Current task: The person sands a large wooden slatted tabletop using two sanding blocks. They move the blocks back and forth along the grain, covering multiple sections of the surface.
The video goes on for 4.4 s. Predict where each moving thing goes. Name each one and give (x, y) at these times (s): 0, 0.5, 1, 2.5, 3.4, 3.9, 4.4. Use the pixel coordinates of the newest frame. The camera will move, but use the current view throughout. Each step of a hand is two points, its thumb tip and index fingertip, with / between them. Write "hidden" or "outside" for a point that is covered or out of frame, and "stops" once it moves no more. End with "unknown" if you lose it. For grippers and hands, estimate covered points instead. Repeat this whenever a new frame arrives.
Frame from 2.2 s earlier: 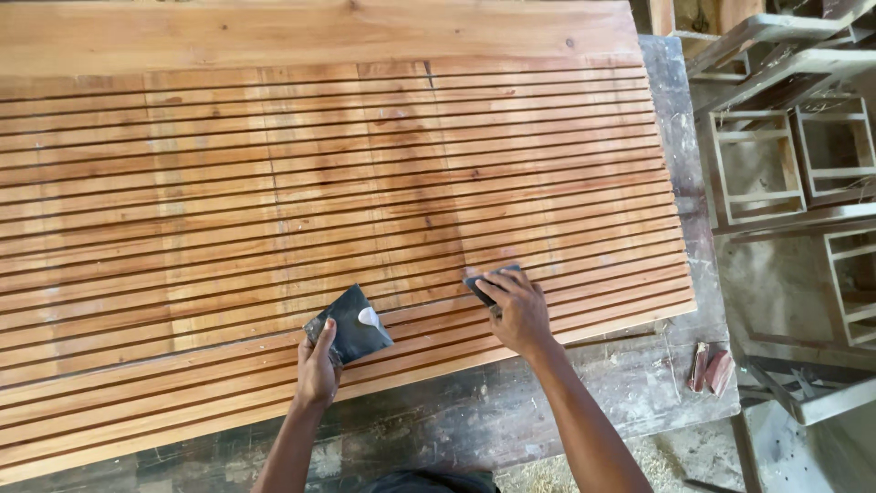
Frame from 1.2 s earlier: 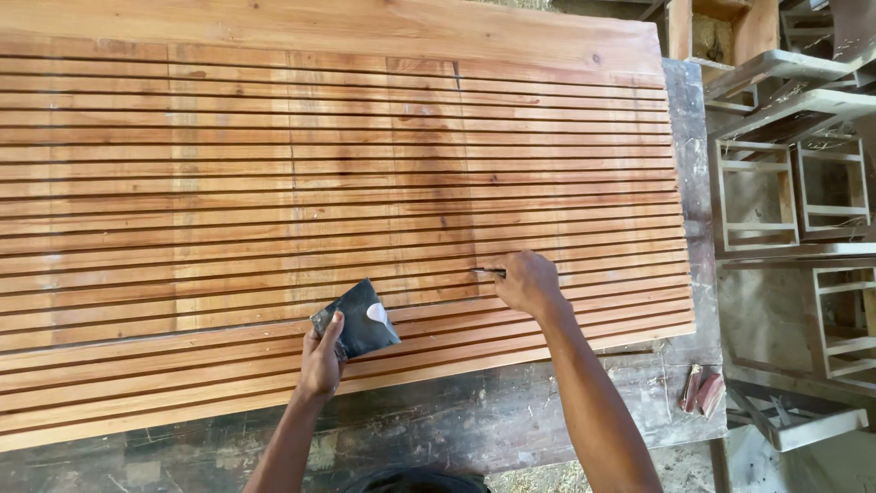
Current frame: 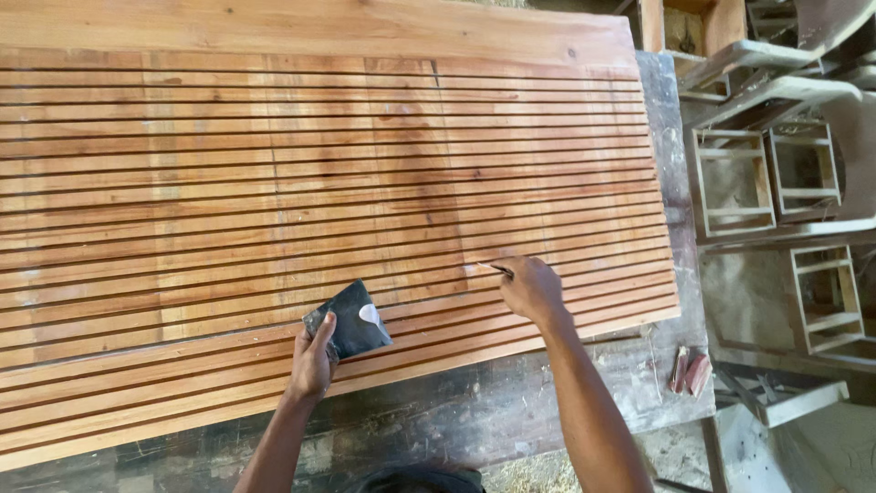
dark metal scraper with a blob of putty: (349, 322) (349, 325) (350, 325) (350, 327) (364, 331) (387, 328) (391, 343)
dark metal scraper: (497, 268) (495, 270) (455, 298) (448, 298) (486, 335) (469, 339) (456, 360)
left hand: (329, 317)/(339, 329) (330, 316)/(344, 319) (330, 316)/(336, 329) (329, 320)/(343, 320) (344, 324)/(352, 334) (360, 315)/(373, 320) (382, 322)/(393, 333)
right hand: (506, 279)/(490, 266) (494, 276)/(485, 254) (474, 300)/(476, 292) (465, 297)/(462, 287) (495, 347)/(487, 321) (467, 354)/(456, 322) (467, 400)/(436, 372)

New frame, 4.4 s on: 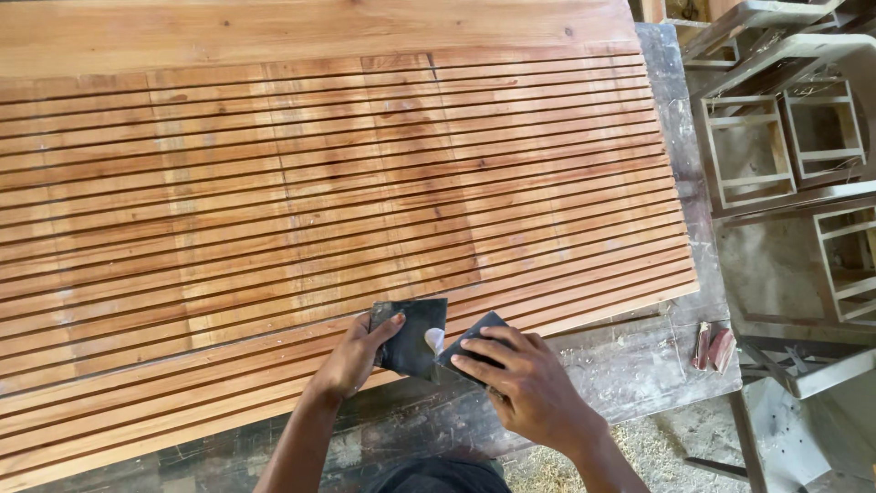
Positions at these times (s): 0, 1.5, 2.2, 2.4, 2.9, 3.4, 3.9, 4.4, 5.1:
dark metal scraper with a blob of putty: (409, 337) (342, 314) stops
dark metal scraper: (474, 349) (491, 265) (519, 249) (482, 279) (460, 276) (472, 272) (460, 276) (513, 251) (486, 258)
left hand: (398, 317)/(410, 327) (323, 312)/(338, 313) (324, 310)/(338, 312) (323, 308)/(337, 307) (324, 311)/(333, 322) (325, 306)/(336, 313) stops
right hand: (487, 387)/(454, 361) (500, 279)/(488, 255) (517, 261)/(512, 237) (504, 281)/(504, 270) (476, 272)/(472, 266) (485, 271)/(478, 265) (473, 274)/(471, 268) (516, 259)/(511, 235) (508, 267)/(486, 251)

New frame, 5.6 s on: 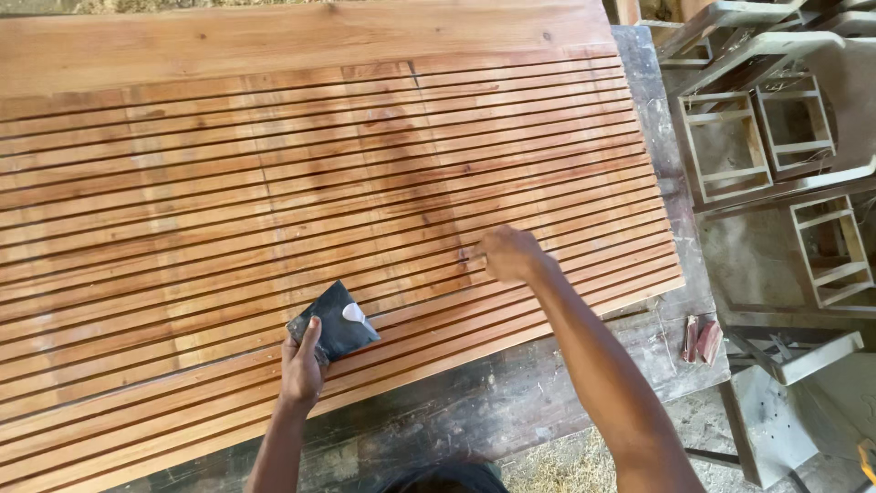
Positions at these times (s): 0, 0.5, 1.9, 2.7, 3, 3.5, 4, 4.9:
dark metal scraper with a blob of putty: (334, 323) (333, 322) (337, 320) (335, 320) (338, 323) (393, 340) (402, 331) (329, 308)
dark metal scraper: (478, 257) (488, 253) (485, 248) (474, 240) (472, 252) (459, 323) (464, 340) (539, 343)
left hand: (314, 319)/(326, 320) (316, 320)/(330, 321) (316, 320)/(332, 320) (316, 320)/(333, 319) (316, 326)/(331, 327) (377, 318)/(393, 322) (384, 312)/(396, 320) (313, 303)/(336, 290)
right hand: (496, 258)/(467, 255) (507, 258)/(483, 250) (493, 270)/(470, 246) (501, 239)/(477, 237) (497, 243)/(467, 245) (489, 361)/(443, 348) (489, 369)/(448, 361) (554, 324)/(557, 312)

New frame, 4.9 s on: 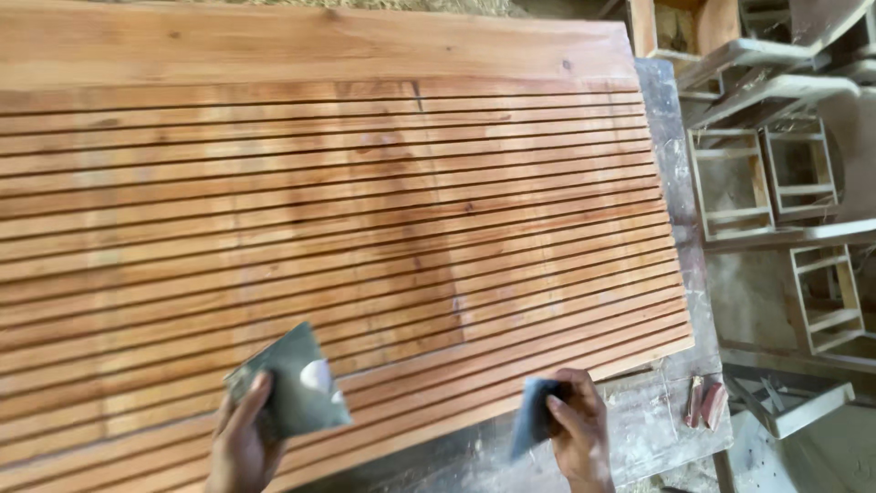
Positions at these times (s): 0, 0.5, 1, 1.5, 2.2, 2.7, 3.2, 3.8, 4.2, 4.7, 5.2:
dark metal scraper with a blob of putty: (290, 385) (338, 347) (328, 354) (354, 426) (353, 434) (369, 460) (459, 421) (434, 424) (274, 342) stops
dark metal scraper: (534, 415) (582, 373) (500, 311) (472, 297) (472, 297) (459, 289) (559, 452) (520, 487) (497, 375) (443, 316) (469, 305)
left hand: (270, 379)/(301, 360) (303, 315)/(309, 307) (303, 345)/(309, 329) (337, 420)/(346, 399) (336, 421)/(342, 416) (347, 456)/(357, 433) (422, 435)/(436, 418) (422, 413)/(427, 425) (246, 342)/(250, 325) (246, 351)/(247, 324) (252, 350)/(255, 324)
right hand: (552, 394)/(556, 381) (595, 372)/(573, 359) (519, 330)/(497, 311) (497, 304)/(474, 292) (494, 301)/(466, 291) (478, 291)/(456, 294) (559, 470)/(552, 444) outside (520, 375)/(519, 352) (464, 315)/(459, 312) (493, 318)/(493, 304)

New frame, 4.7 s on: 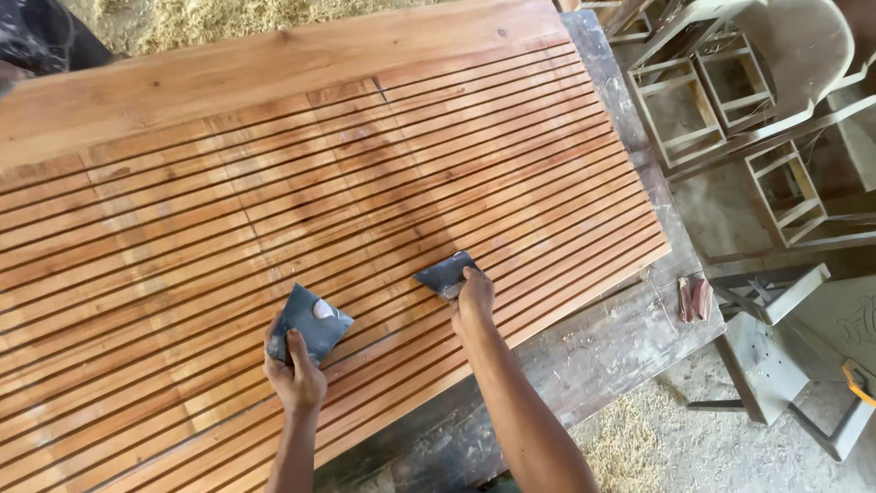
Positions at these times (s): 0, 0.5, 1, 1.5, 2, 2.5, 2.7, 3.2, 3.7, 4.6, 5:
dark metal scraper with a blob of putty: (309, 326) (312, 326) (313, 326) (315, 319) (316, 324) (314, 322) (315, 322) (316, 324) (315, 329) (312, 326) (403, 323)
dark metal scraper: (449, 275) (469, 256) (461, 273) (483, 247) (478, 254) (475, 249) (471, 248) (473, 261) (476, 260) (467, 239) (456, 316)
left hand: (294, 332)/(287, 314) (299, 331)/(294, 312) (298, 330)/(294, 311) (300, 331)/(296, 313) (303, 329)/(296, 312) (298, 332)/(292, 312) (299, 332)/(293, 314) (302, 332)/(296, 313) (301, 334)/(295, 316) (290, 333)/(291, 316) (377, 330)/(393, 318)
right hand: (467, 270)/(462, 269) (493, 261)/(489, 250) (482, 265)/(474, 259) (492, 273)/(475, 254) (490, 280)/(467, 258) (494, 250)/(471, 244) (489, 252)/(468, 245) (497, 268)/(470, 259) (493, 260)/(471, 255) (473, 244)/(460, 239) (476, 350)/(458, 328)

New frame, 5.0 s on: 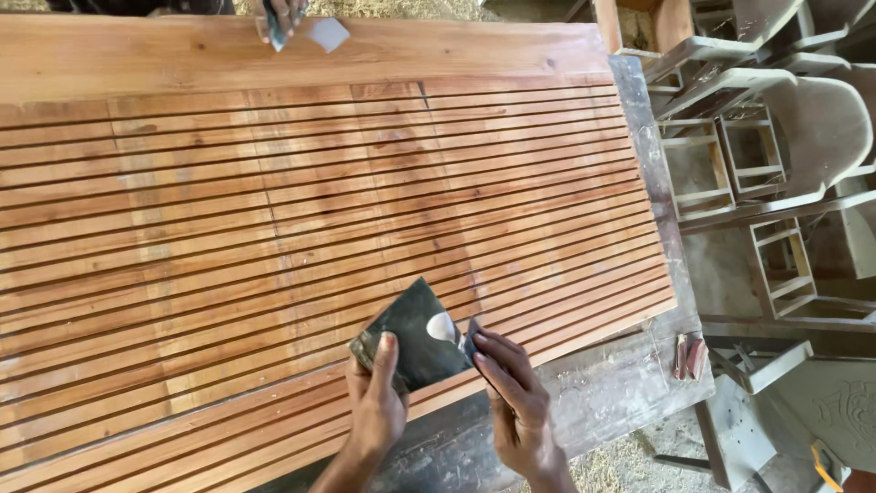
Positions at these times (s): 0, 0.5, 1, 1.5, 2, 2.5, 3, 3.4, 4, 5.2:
dark metal scraper with a blob of putty: (413, 338) (424, 365) (316, 287) (311, 290) (320, 288) (315, 288) stops
dark metal scraper: (474, 342) (510, 382) (498, 330) (453, 289) (476, 277) (529, 273) (487, 285) (491, 281) (481, 278) (484, 291)
left hand: (386, 341)/(403, 330) (413, 345)/(409, 375) (292, 284)/(297, 284) (293, 295)/(298, 276) (311, 294)/(311, 272) (301, 293)/(296, 273) stops
right hand: (488, 381)/(475, 356) (522, 422)/(483, 396) (514, 329)/(506, 309) (480, 289)/(472, 282) (525, 252)/(520, 247) (540, 292)/(527, 268) (497, 297)/(481, 276) (493, 306)/(478, 279) (499, 289)/(480, 276) (498, 297)/(473, 282)

